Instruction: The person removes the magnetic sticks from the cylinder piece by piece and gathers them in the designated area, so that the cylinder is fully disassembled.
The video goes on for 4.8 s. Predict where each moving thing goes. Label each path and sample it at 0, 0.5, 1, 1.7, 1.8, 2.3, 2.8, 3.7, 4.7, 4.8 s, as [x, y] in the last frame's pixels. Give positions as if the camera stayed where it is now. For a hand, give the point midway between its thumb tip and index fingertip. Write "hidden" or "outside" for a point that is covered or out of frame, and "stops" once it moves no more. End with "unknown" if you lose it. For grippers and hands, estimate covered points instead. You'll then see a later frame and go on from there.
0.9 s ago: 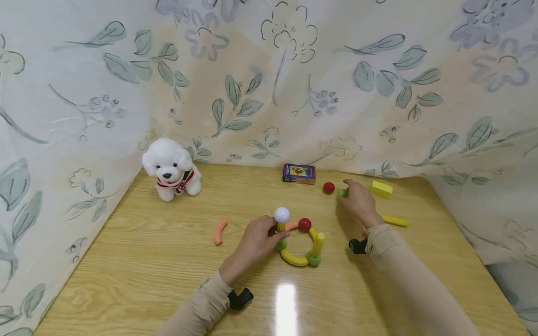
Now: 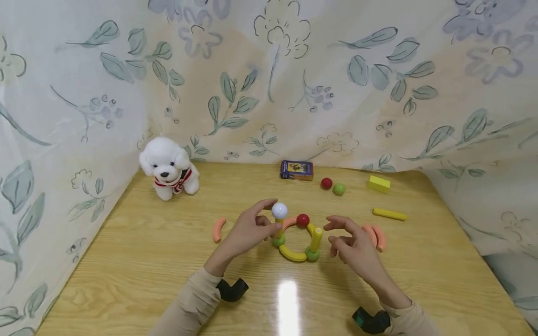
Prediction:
white ball: [279, 210] [280, 211] [284, 210] [269, 179] [267, 180] [266, 186] [251, 200] stops
straight yellow stick: [316, 239] [316, 239] [316, 239] [316, 239] [316, 239] [316, 239] [316, 239] [319, 233] [384, 218] [385, 219]
left hand: [283, 214] [287, 216] [290, 211] [268, 181] [265, 183] [264, 184] [271, 223] [285, 231] stops
right hand: [330, 226] [317, 233] [317, 233] [318, 234] [317, 234] [316, 235] [311, 244] [318, 241] [389, 219] [371, 220]

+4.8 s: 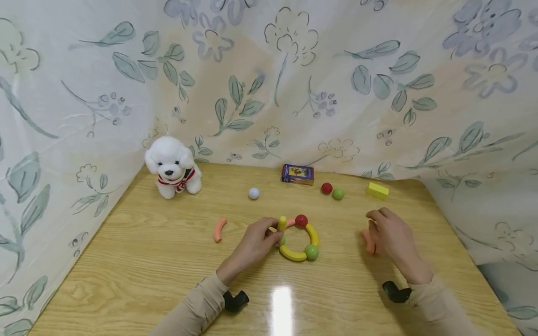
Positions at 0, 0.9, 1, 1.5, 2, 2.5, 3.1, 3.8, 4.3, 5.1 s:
straight yellow stick: [282, 225] [283, 225] [285, 221] [293, 229] [287, 224] [284, 224] [284, 232] [316, 245] [317, 244] [382, 221]
green ball: [282, 242] [282, 242] hidden hidden hidden [285, 239] [284, 246] [312, 259] stops
green ball: [312, 252] [311, 251] [312, 251] [312, 251] [313, 252] [313, 252] [313, 248] [302, 226] stops
red ball: [301, 220] [301, 220] [301, 220] [301, 220] [301, 220] [301, 220] [296, 220] [279, 243] stops
curved pink stick: [291, 222] [291, 222] [291, 222] [291, 222] [291, 222] [291, 222] [288, 222] [292, 260] stops
curved yellow stick: [293, 256] [293, 256] [293, 256] [293, 256] [293, 256] [293, 256] [297, 256] [313, 235] stops
curved yellow stick: [313, 233] [313, 233] [313, 233] [313, 233] [313, 233] [313, 233] [311, 230] [288, 227] stops
left hand: [285, 231] [288, 235] [289, 234] [296, 236] [291, 233] [288, 233] [286, 243] [285, 241] [282, 244] [281, 243]
right hand: [370, 224] [310, 253] [310, 253] [307, 240] [306, 240] [311, 242] [315, 250] [321, 237] [309, 254] [387, 226]

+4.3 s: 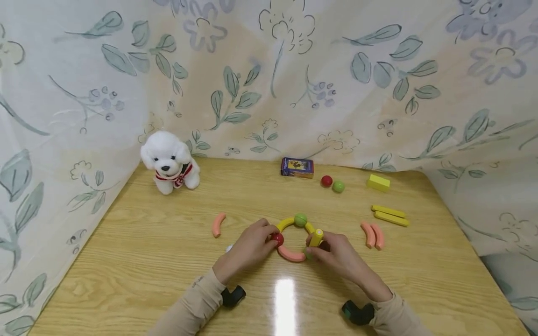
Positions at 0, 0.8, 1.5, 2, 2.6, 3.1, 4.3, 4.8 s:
straight yellow stick: [316, 239] [383, 215] [382, 215] [392, 216] stops
green ball: [309, 253] [309, 253] [309, 253] [311, 250] [311, 250] [311, 249] [333, 197] [328, 200]
left hand: [281, 239] [280, 238] [280, 238] [289, 246] [286, 253] [279, 240] [277, 245] [277, 244]
right hand: [308, 249] [388, 220] [386, 223] [313, 252] [310, 255] [313, 251] [335, 198] [325, 208]

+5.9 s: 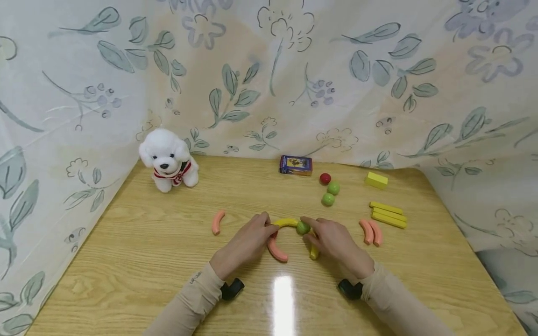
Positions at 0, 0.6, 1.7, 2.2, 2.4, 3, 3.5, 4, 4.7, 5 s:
green ball: [303, 227] [302, 261] [298, 279] [301, 282] [301, 282] [301, 282] [292, 274] [290, 270] [290, 270] [295, 269]
red ball: [273, 234] [293, 227] [302, 242] [300, 241] [300, 242] [300, 243] [314, 244] [316, 246] [320, 248] [323, 247]
curved pink stick: [276, 252] [279, 229] [287, 239] [282, 235] [274, 224] [225, 217] [210, 219] stops
curved yellow stick: [314, 246] [282, 274] [276, 284] [280, 289] [281, 290] [281, 290] [273, 265] [279, 263] [278, 263] [270, 249]
curved yellow stick: [286, 222] [304, 241] [309, 265] [309, 268] [310, 268] [310, 268] [310, 267] [310, 268] hidden hidden
left hand: [276, 237] [275, 241] [284, 244] [281, 240] [271, 229] [223, 220] [267, 242] [276, 253] [275, 254] [268, 241]
right hand: [306, 228] [307, 260] [301, 242] [298, 243] [299, 243] [299, 245] [312, 246] [309, 261] [291, 273] [295, 273]

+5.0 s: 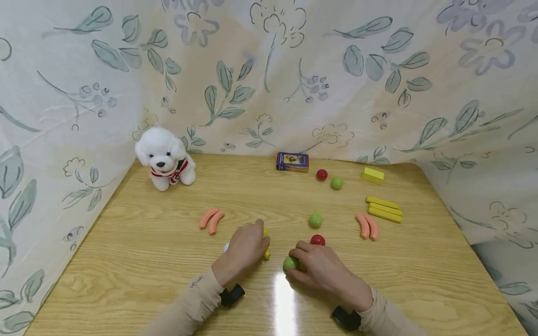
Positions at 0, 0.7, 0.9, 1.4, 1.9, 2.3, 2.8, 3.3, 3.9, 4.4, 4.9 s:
green ball: [291, 264] [291, 263] [291, 263] [290, 262] [279, 247] [278, 246] [277, 247] [276, 248] [275, 247] [281, 255] [282, 257]
red ball: [317, 241] [320, 239] [319, 240] [316, 241] [308, 257] [305, 263] [319, 218] [325, 190] stops
curved yellow stick: [266, 245] [227, 216] [226, 217] [219, 224] stops
curved yellow stick: hidden hidden hidden [310, 259] [293, 265] [291, 266] [288, 265] [287, 265] [284, 261] [292, 258] [297, 253]
left hand: [264, 237] [223, 220] [225, 221] [285, 255] [285, 258] [283, 261] [281, 259] [281, 260] [279, 246] [284, 259] [285, 262]
right hand: [291, 268] [292, 265] [292, 262] [320, 243] [305, 262] [303, 269] [318, 219] [328, 190] [301, 266] [302, 262] [302, 257]

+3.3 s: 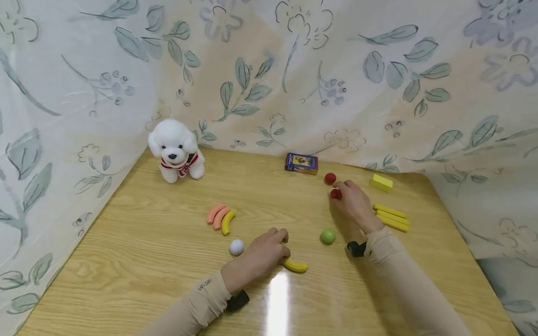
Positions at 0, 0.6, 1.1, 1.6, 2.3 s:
green ball: [284, 248] [284, 247] [289, 256] [291, 258] [303, 269]
curved yellow stick: [295, 267] [292, 263] [300, 260] [305, 255] [293, 258]
left hand: [289, 261] [288, 247] [292, 260] [294, 263] [288, 258]
right hand: [338, 194] [310, 268] [310, 265] [310, 260] [302, 272]

